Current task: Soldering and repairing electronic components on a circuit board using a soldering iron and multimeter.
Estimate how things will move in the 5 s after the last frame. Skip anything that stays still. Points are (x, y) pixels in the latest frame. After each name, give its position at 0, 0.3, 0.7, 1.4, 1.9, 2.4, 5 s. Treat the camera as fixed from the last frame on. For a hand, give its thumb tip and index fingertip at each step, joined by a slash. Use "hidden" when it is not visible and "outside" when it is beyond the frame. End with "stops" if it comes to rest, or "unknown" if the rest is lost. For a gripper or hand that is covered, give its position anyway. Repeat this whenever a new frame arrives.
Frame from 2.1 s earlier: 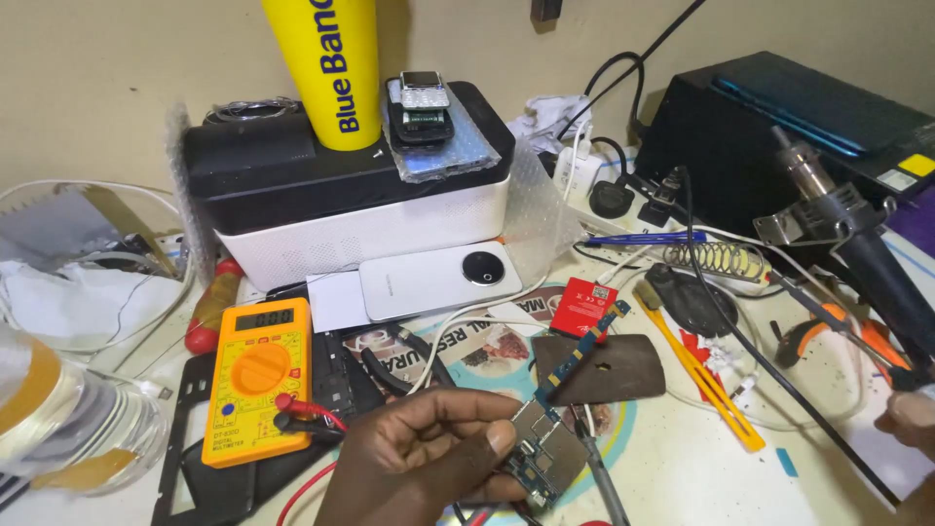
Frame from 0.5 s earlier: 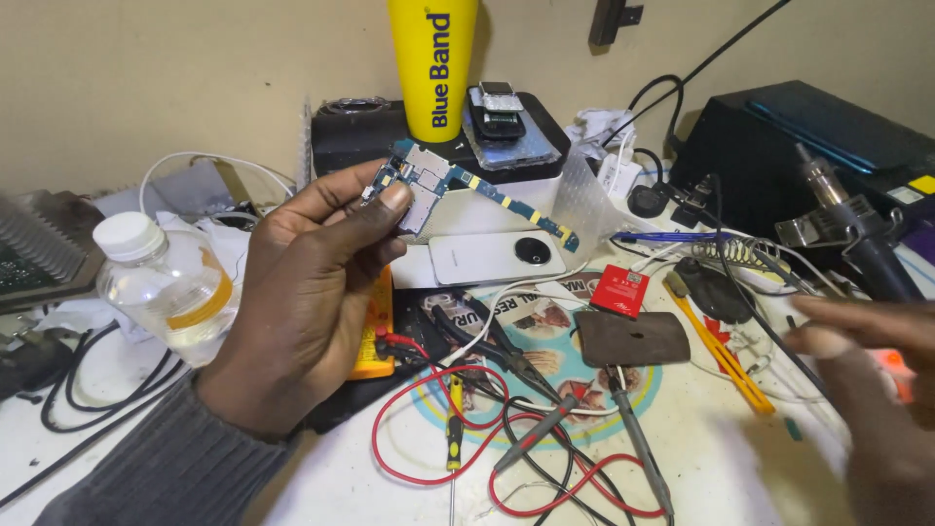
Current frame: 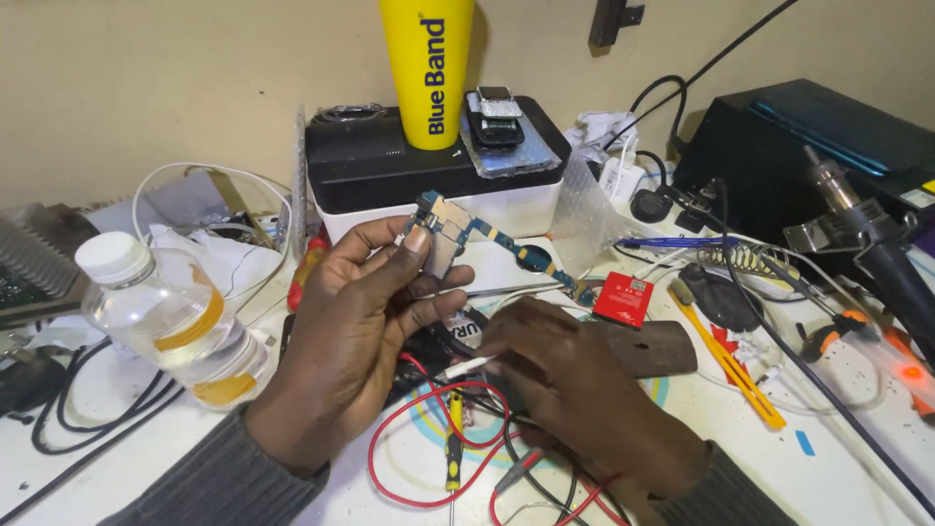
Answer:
blue phone circuit board: (444, 234) (479, 272) (537, 346) (554, 373) (555, 374) (559, 378) (656, 395)
white USB charging cable: (467, 367) (593, 310) (584, 325) (571, 357) (571, 363) (570, 378) (686, 417)
left hand: (419, 238)/(415, 231) (476, 278)/(462, 240) (525, 323)/(531, 328) (559, 357)/(562, 358) (561, 359)/(563, 360) (572, 363)/(576, 375) (546, 450)/(589, 362)
right hand: (498, 366)/(481, 359) (611, 331)/(602, 315) (621, 321)/(605, 316) (616, 341)/(606, 354) (614, 349)/(607, 355) (604, 363)/(595, 372) (704, 366)/(688, 359)

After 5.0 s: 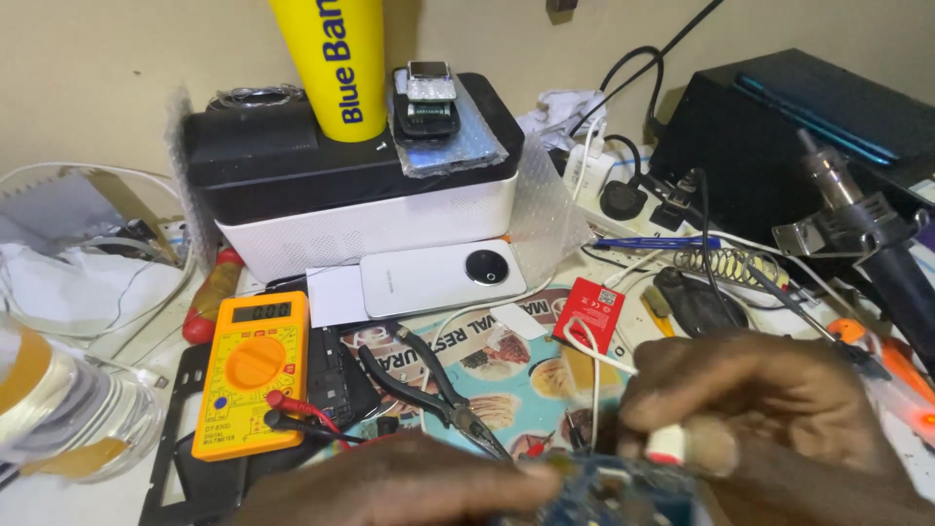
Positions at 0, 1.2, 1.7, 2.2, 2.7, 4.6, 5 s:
blue phone circuit board: (614, 494) (494, 431) (512, 427) (503, 423) (478, 416) (530, 467) (537, 474)
white USB charging cable: (666, 444) (557, 456) (564, 452) (565, 459) (532, 385) (634, 433) (634, 433)
soldering iron with clear handle: (909, 406) (909, 406) (909, 406) (909, 406) (909, 406) (891, 393) (929, 444)
left hand: outside/(521, 446) (463, 442)/(470, 414) (479, 462)/(499, 425) (473, 456)/(439, 491) (476, 433)/(480, 403) (522, 447)/(516, 422) (522, 443)/(516, 401)
right hand: (681, 446)/(660, 428) (550, 477)/(520, 450) (561, 476)/(528, 451) (556, 485)/(536, 475) (528, 459)/(514, 467) (924, 511)/outside (929, 508)/(917, 405)

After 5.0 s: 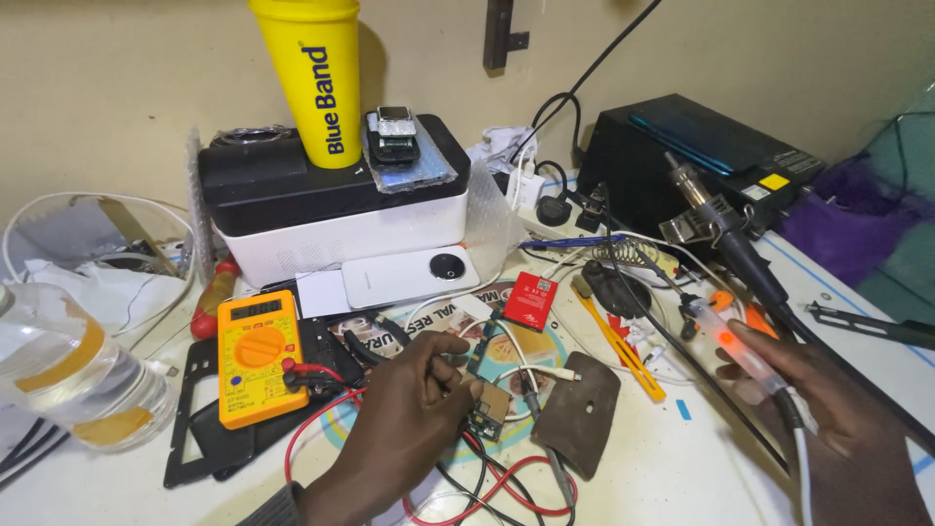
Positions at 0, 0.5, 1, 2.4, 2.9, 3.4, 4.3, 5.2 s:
blue phone circuit board: (489, 406) (489, 406) (492, 405) (484, 389) (463, 360) (471, 350) stops
black hot air gun: (736, 245) (736, 245) (736, 245) hidden (833, 271) (651, 227) (620, 389) (622, 297)
small yellow screwdriver: hidden hidden hidden hidden hidden (373, 461) (384, 431) (403, 347)
left hand: (477, 383)/(472, 356) (478, 376)/(475, 354) (478, 380)/(475, 355) (455, 366)/(460, 343) (434, 346)/(413, 294) (432, 327)/(430, 300) (371, 458)/(386, 423) (429, 358)/(422, 343)
right hand: (739, 388)/(733, 326) (812, 270)/(809, 247) (753, 235)/(760, 186) unknown

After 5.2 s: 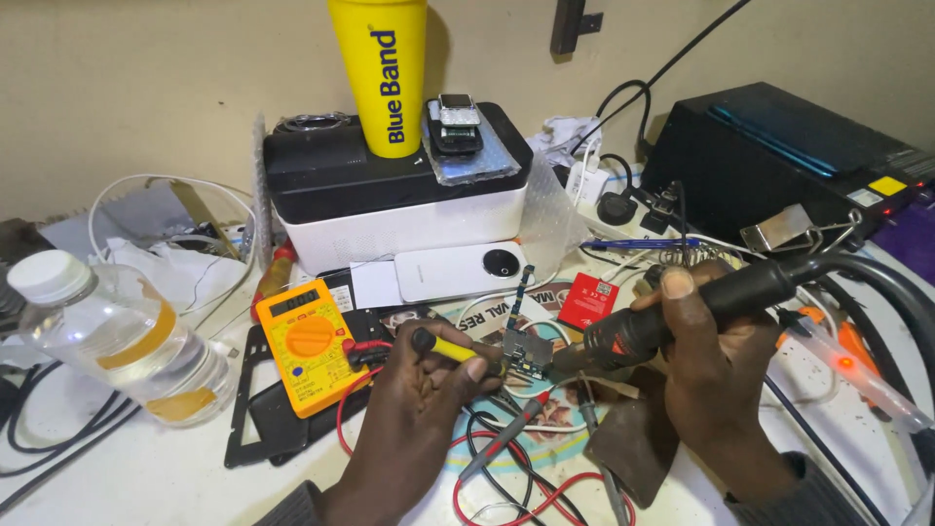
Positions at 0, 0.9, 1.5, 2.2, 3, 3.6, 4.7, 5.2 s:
black hot air gun: (694, 310) (683, 324) (676, 332) (680, 330) (681, 336) (624, 418) (602, 376) (606, 370)
small yellow screwdriver: (450, 349) (452, 343) (459, 345) (461, 344) (450, 350) (594, 502) hidden hidden
left hand: (477, 363)/(469, 346) (480, 354)/(472, 339) (486, 357)/(478, 342) (487, 359)/(479, 342) (486, 350)/(499, 340) (602, 407)/(613, 354) (635, 392)/(628, 374) (629, 392)/(634, 368)
right hand: (676, 280)/(658, 298) (654, 297)/(645, 323) (652, 301)/(632, 322) (654, 303)/(629, 320) (643, 317)/(629, 324) (635, 505)/(616, 346) (914, 189)/(898, 210) (916, 195)/(916, 184)

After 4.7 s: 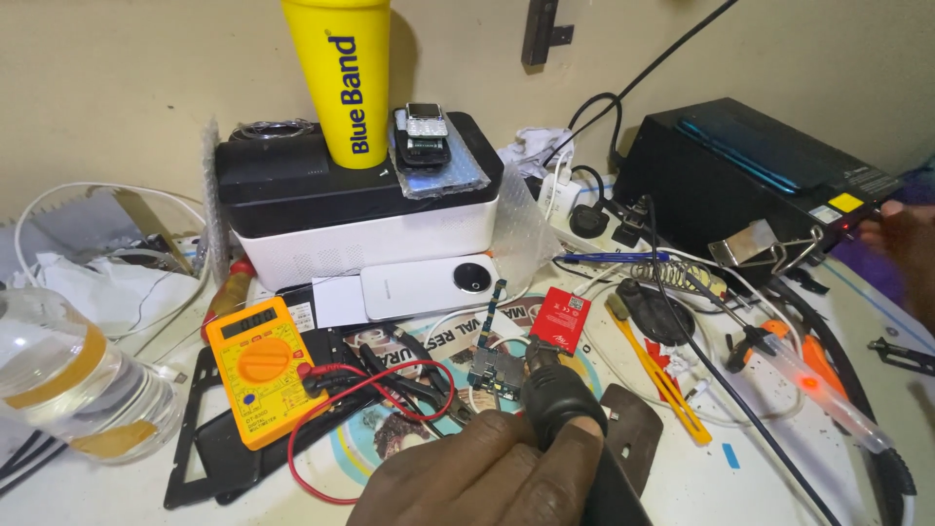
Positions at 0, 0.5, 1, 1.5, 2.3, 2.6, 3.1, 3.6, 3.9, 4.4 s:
black hot air gun: (573, 424) (577, 418) (589, 474) (559, 459) (691, 346) (674, 349) (661, 354) (654, 356) stops
small yellow screwdriver: hidden hidden outside (473, 485) (395, 380) (401, 389) (408, 385) stops
left hand: (607, 441)/(599, 423) (601, 441)/(606, 417) (567, 485)/(590, 424) (530, 467)/(539, 416) (436, 381)/(457, 375) (446, 394)/(455, 388) (451, 397)/(441, 375) (455, 395)/(448, 380) stops
right hand: (875, 206)/(860, 226) (877, 212)/(876, 201) (721, 460)/(729, 343) (516, 516)/(510, 373) (671, 337)/(639, 327) (658, 339)/(644, 341) (631, 348)/(622, 346) (619, 351)/(616, 351) (613, 353)/(609, 351) (610, 357)/(606, 352)

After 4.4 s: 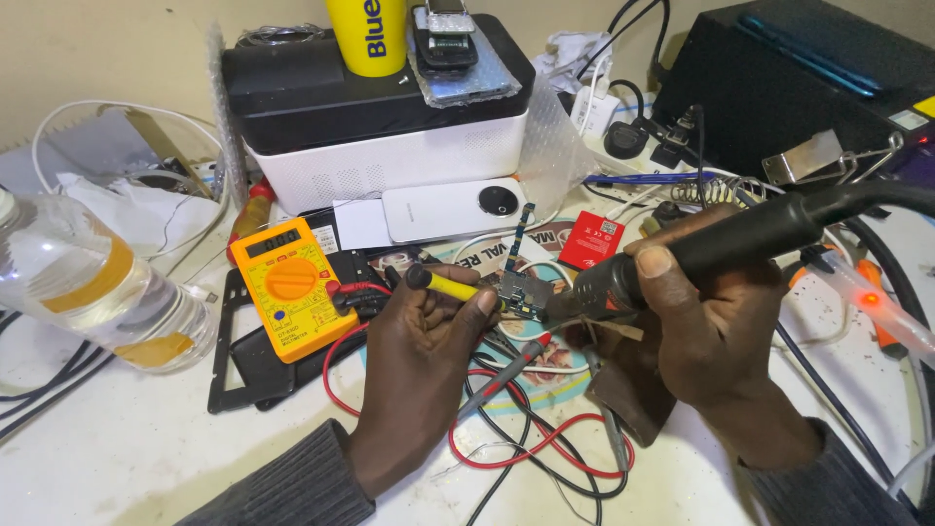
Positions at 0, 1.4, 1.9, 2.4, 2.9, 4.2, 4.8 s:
black hot air gun: (695, 254) (701, 254) (702, 255) (703, 255) (698, 253) (713, 250) (735, 237)
small yellow screwdriver: (446, 285) (449, 284) (451, 285) (454, 285) (459, 285) (471, 286) (496, 217)
left hand: (489, 296)/(481, 283) (491, 295)/(486, 282) (493, 296)/(486, 283) (496, 296)/(489, 281) (502, 297)/(494, 285) (508, 296)/(507, 300) (529, 233)/(510, 248)
right hand: (654, 254)/(647, 253) (655, 253)/(649, 255) (661, 252)/(655, 259) (660, 251)/(655, 256) (657, 250)/(652, 259) (678, 242)/(677, 249) (706, 226)/(693, 232)

